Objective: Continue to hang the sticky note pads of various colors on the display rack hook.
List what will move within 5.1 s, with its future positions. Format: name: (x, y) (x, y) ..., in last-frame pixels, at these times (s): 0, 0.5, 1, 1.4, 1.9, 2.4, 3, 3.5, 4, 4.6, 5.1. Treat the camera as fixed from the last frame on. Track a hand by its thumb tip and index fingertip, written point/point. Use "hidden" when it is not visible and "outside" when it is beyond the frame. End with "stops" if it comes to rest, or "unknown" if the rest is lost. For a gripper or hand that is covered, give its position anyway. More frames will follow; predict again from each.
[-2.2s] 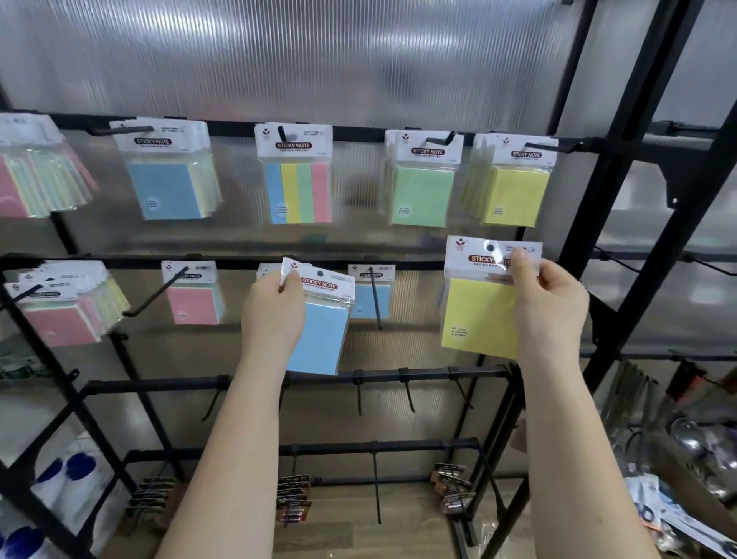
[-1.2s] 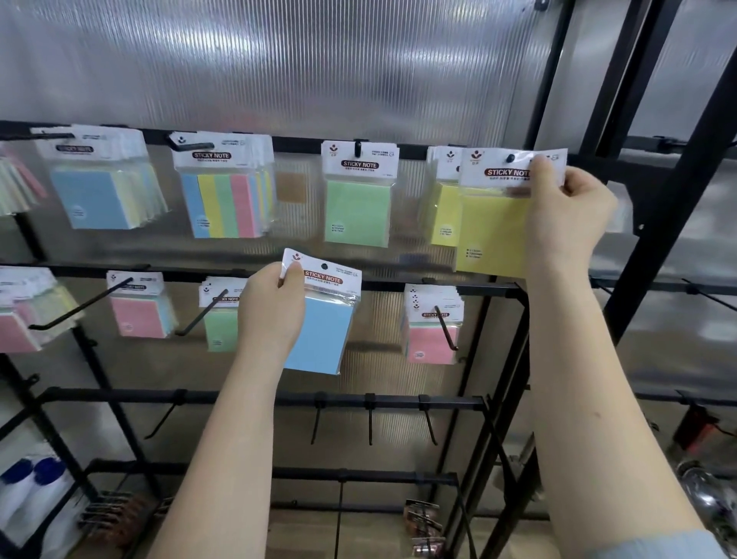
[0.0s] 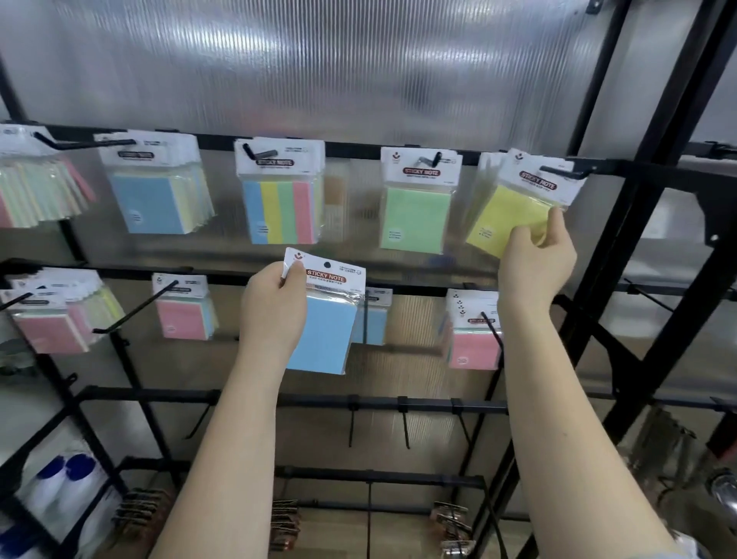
yellow sticky note pack: (524, 205) (558, 206) (558, 206) (558, 206) (558, 206) (558, 206) (558, 206) hidden hidden hidden hidden
blue sticky note pack: (322, 313) (152, 326) (41, 285) (20, 187) (59, 186) (72, 195) (134, 187) stops
pink sticky note pack: (182, 309) (182, 309) (182, 309) (182, 309) (182, 309) (182, 309) (182, 309) (182, 309) (182, 309) (151, 325) (135, 354)
left hand: (292, 259)/(298, 288) (103, 265)/(119, 301) outside/(5, 264) outside (26, 127)/(20, 173) (43, 143)/(33, 182) (119, 140)/(106, 162) (87, 197)/(85, 206) (8, 259)/(20, 263) outside (21, 299)/(11, 312)
right hand: (523, 233)/(553, 204) (349, 276)/(357, 254) (225, 300)/(215, 292) (207, 284)/(199, 279) (193, 271)/(186, 265) (210, 308)/(214, 303) (197, 306)/(209, 305) (191, 302)/(202, 301) (190, 303)/(199, 302) (170, 304)/(149, 323) (152, 317)/(135, 337)

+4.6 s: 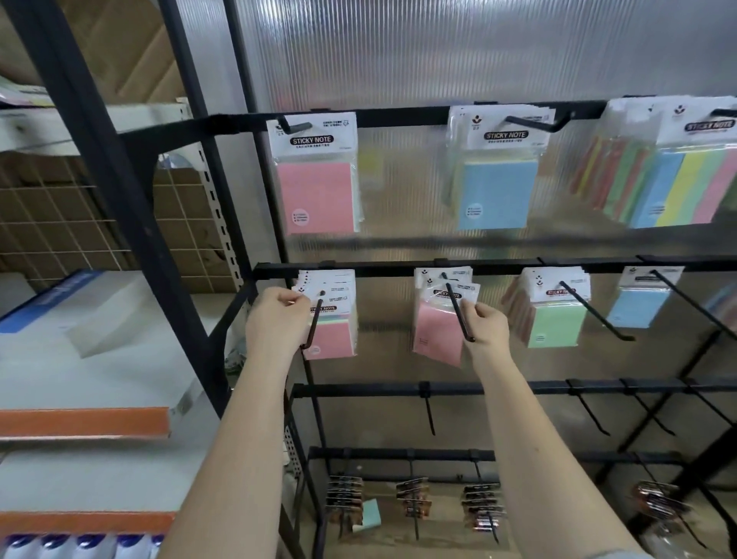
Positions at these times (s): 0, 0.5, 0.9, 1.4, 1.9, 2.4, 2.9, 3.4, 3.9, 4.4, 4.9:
pink sticky note pack: (443, 325) (473, 359) (498, 373) (457, 352) (444, 315) (446, 311) (441, 304) (440, 300) (439, 296) (400, 241) (316, 176)
pink sticky note pack: (326, 328) (329, 331) (326, 332) (297, 377) (274, 341) (273, 187) (262, 193) (282, 193) (302, 183) (296, 182) hidden
left hand: (298, 293)/(293, 288) (311, 306)/(304, 321) (315, 310)/(316, 322) (288, 324)/(300, 338) (260, 275)/(275, 281) (245, 111)/(263, 131) (241, 121)/(255, 153) (261, 126)/(271, 164) (289, 133)/(282, 154) (273, 267)/(276, 261) (264, 330)/(271, 327)
right hand: (465, 301)/(470, 324) (492, 319)/(499, 342) (503, 314)/(520, 345) (473, 297)/(486, 333) (472, 261)/(484, 313) (473, 256)/(482, 309) (467, 251)/(474, 302) (465, 245)/(472, 296) (463, 241)/(470, 295) (403, 193)/(391, 219) (310, 107)/(300, 144)

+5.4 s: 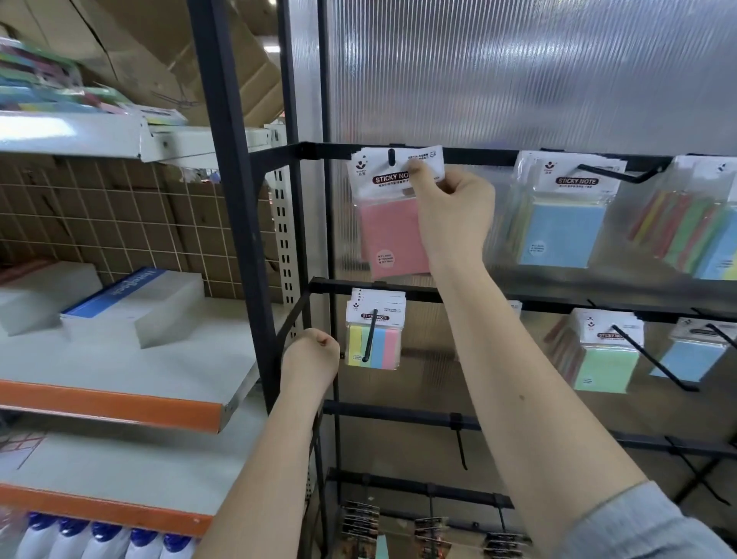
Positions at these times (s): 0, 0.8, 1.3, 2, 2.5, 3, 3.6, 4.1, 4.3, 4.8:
striped multicolor sticky note pack: (498, 331) (498, 331) (498, 331) (495, 338) (526, 384) (554, 401) (527, 395) (539, 415) (635, 454) outside
striped multicolor sticky note pack: (374, 334) (374, 334) (374, 334) (374, 334) (375, 333) (378, 344) (360, 382) (364, 381) (392, 385) (661, 474)
left hand: (321, 337)/(321, 348) (339, 320)/(338, 316) (353, 319)/(348, 306) (363, 321)/(361, 316) (366, 313)/(359, 317) (368, 321)/(363, 334) (348, 335)/(353, 353) (361, 322)/(365, 329) (387, 323)/(386, 333) (610, 382)/(626, 428)
right hand: (414, 154)/(415, 202) (497, 247)/(491, 247) (516, 325)/(527, 318) (499, 323)/(493, 341) (540, 358)/(540, 380) (579, 346)/(589, 382) (576, 328)/(582, 371) (618, 349)/(570, 384) (695, 369)/(636, 397) outside

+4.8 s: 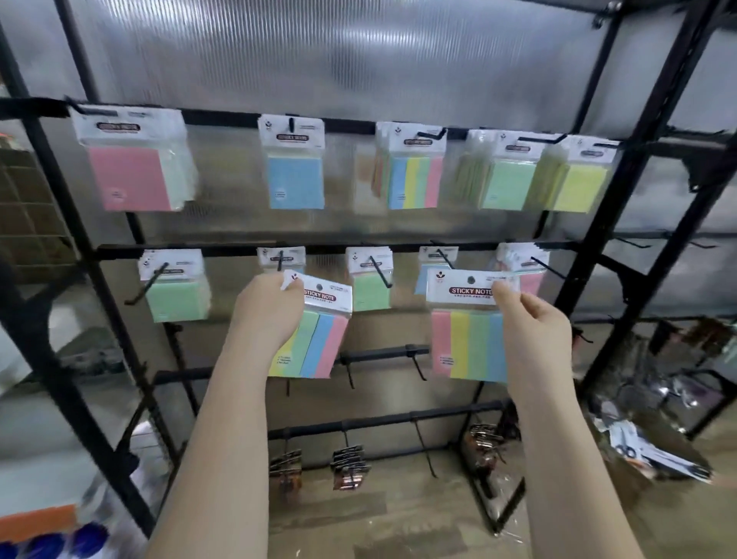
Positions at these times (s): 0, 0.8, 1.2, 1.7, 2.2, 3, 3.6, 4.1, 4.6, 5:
striped multicolor sticky note pack: (472, 326) (504, 253) (459, 173) (448, 169) (428, 169) (424, 168) hidden hidden hidden hidden
striped multicolor sticky note pack: (311, 327) (356, 290) (346, 273) (356, 264) (342, 266) (360, 264) (430, 174) (418, 178) (409, 173) (410, 171)
left hand: (292, 278)/(294, 304) (338, 238)/(344, 260) (325, 223)/(326, 243) (336, 216)/(340, 235) (322, 216)/(327, 239) (350, 209)/(348, 232) (440, 117)/(430, 153) (428, 122)/(415, 158) (412, 127)/(404, 147) (400, 145)/(395, 155)
right hand: (501, 279)/(497, 314) (514, 219)/(509, 227) (466, 134)/(461, 154) (451, 137)/(465, 153) (432, 134)/(445, 152) (481, 231)/(472, 232) (483, 271)/(477, 273) (481, 274)/(473, 276) (479, 269)/(472, 271) (464, 257)/(456, 259)

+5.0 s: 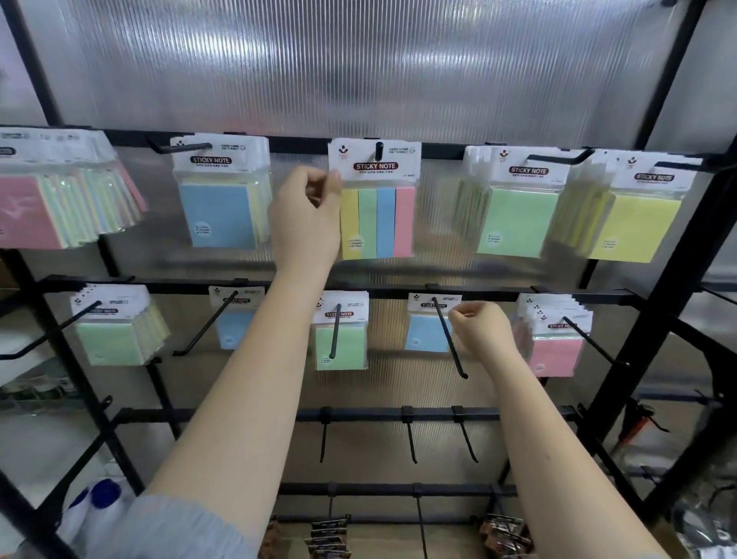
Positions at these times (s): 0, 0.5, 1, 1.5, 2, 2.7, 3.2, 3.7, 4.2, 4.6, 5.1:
blue sticky note pack: (431, 324) (431, 323) (435, 332) (458, 382) (495, 413) (505, 421) (494, 414) (536, 393) (636, 404) (661, 385) (636, 351)
green sticky note pack: (341, 334) (341, 334) (341, 334) (341, 334) (339, 334) (350, 342) (330, 379) (348, 371) (517, 268) (567, 202) (561, 207)
left hand: (334, 167)/(333, 180) (304, 289)/(310, 304) (299, 307)/(305, 321) (304, 323)/(306, 329) (320, 324)/(314, 316) (336, 329)/(340, 346) (315, 337)/(321, 357) (341, 310)/(347, 334) (509, 217)/(503, 244) (571, 146)/(543, 183) (556, 153)/(548, 189)
right hand: (456, 313)/(448, 313) (456, 303)/(459, 313) (453, 314)/(443, 323) (477, 339)/(476, 364) (503, 345)/(504, 381) (521, 348)/(525, 391) (515, 344)/(528, 385) (589, 340)/(589, 387) (714, 341)/(667, 380) (734, 317)/(682, 355) (694, 282)/(659, 325)

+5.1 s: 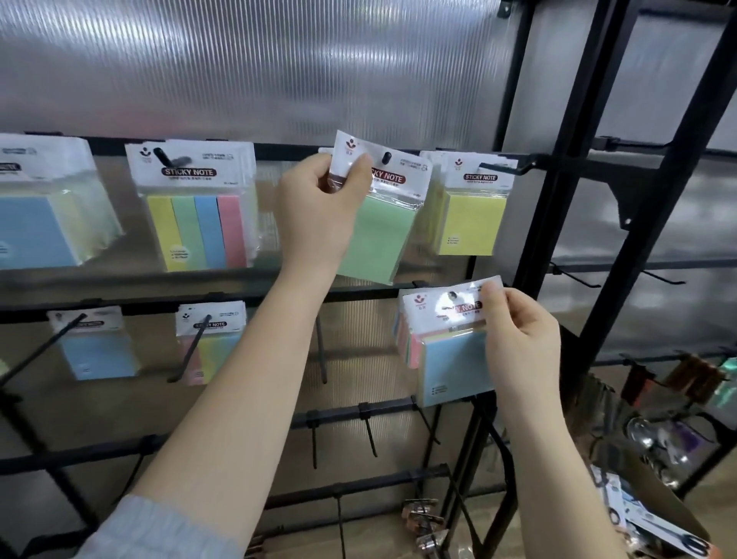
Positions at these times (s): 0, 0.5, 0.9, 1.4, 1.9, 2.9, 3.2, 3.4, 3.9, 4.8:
blue sticky note pack: (457, 342) (439, 324) (408, 329) (258, 357) (34, 360) (29, 222) (45, 215) (51, 211) stops
left hand: (365, 158)/(359, 194) (355, 160)/(330, 188) (296, 180)/(298, 187) outside outside outside outside outside outside outside
right hand: (491, 276)/(473, 317) (469, 254)/(452, 295) (427, 261)/(415, 303) (232, 294)/(222, 361) outside outside outside outside (61, 269)/(56, 283) (96, 337)/(123, 326)

